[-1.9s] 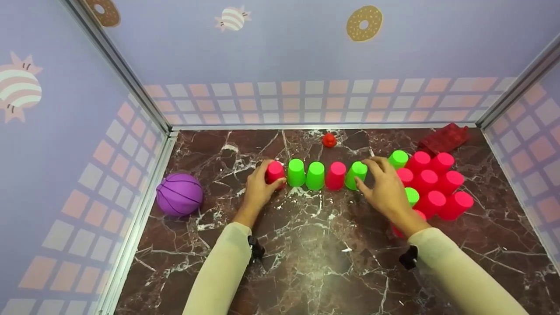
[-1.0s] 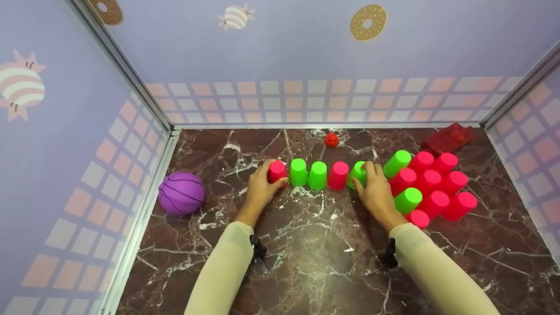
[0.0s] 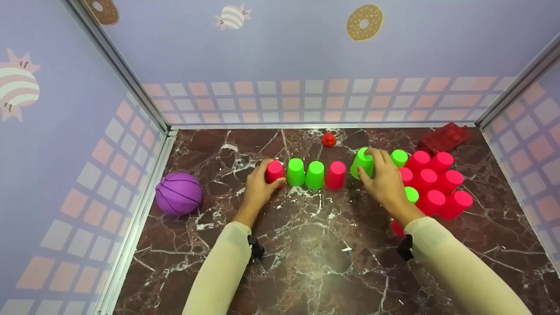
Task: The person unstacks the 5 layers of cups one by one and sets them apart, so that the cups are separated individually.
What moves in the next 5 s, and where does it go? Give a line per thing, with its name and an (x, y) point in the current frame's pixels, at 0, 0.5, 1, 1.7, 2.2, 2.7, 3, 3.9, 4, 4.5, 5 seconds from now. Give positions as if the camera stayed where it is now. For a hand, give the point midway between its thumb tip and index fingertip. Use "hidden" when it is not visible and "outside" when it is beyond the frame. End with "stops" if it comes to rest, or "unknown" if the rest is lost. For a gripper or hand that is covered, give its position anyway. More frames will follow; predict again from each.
green plastic cup: (362, 163) (379, 163) (411, 175) (442, 201) (447, 214) (437, 226) stops
right hand: (359, 157) (376, 157) (409, 170) (440, 193) (444, 207) (435, 222) (435, 221) (379, 175) (369, 172) (337, 170) (331, 171)

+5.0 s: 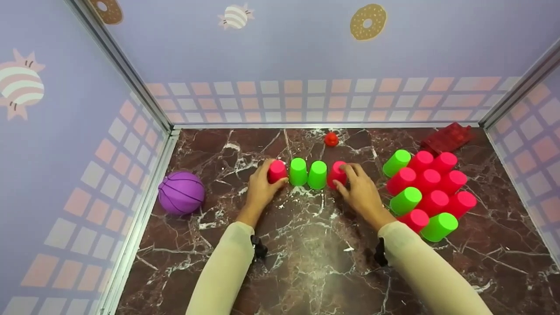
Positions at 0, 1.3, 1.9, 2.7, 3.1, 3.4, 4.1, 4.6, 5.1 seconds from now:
pink plastic cup: (337, 174) (371, 161) (420, 170) (470, 201) (482, 209) (478, 218) (470, 228) stops
right hand: (334, 171) (366, 155) (416, 166) (466, 192) (478, 202) (471, 211) (464, 223) (450, 192) (388, 161)

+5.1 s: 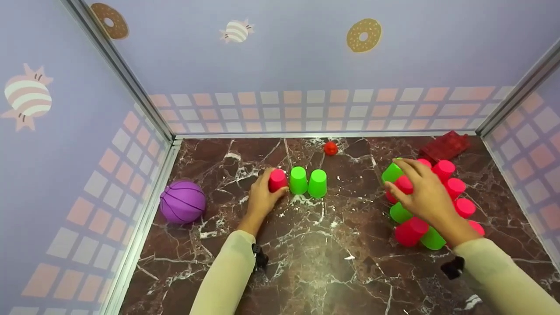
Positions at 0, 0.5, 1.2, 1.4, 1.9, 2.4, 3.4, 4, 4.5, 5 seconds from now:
green plastic cup: (318, 184) (318, 184) (316, 183) (316, 183) (332, 176) (368, 168) (368, 169) (372, 167) stops
right hand: (386, 169) (335, 171) (314, 180) (313, 180) (329, 172) (368, 160) (369, 160) (337, 159) (299, 174) (292, 176)

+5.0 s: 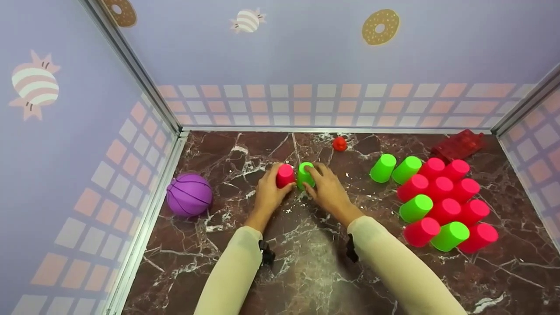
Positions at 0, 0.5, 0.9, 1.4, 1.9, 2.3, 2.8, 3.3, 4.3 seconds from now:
green plastic cup: (304, 175) (305, 176) (316, 173) (343, 174) (377, 179) (383, 183) stops
pink plastic cup: (285, 175) (285, 175) (285, 175) (285, 175) (285, 175) (285, 175) (285, 175) (285, 175) (334, 184)
left hand: (286, 170) (286, 170) (286, 170) (286, 170) (287, 170) (286, 170) (287, 170) (287, 170) (335, 182)
right hand: (300, 171) (303, 171) (313, 169) (340, 170) (376, 173) (382, 177) stops

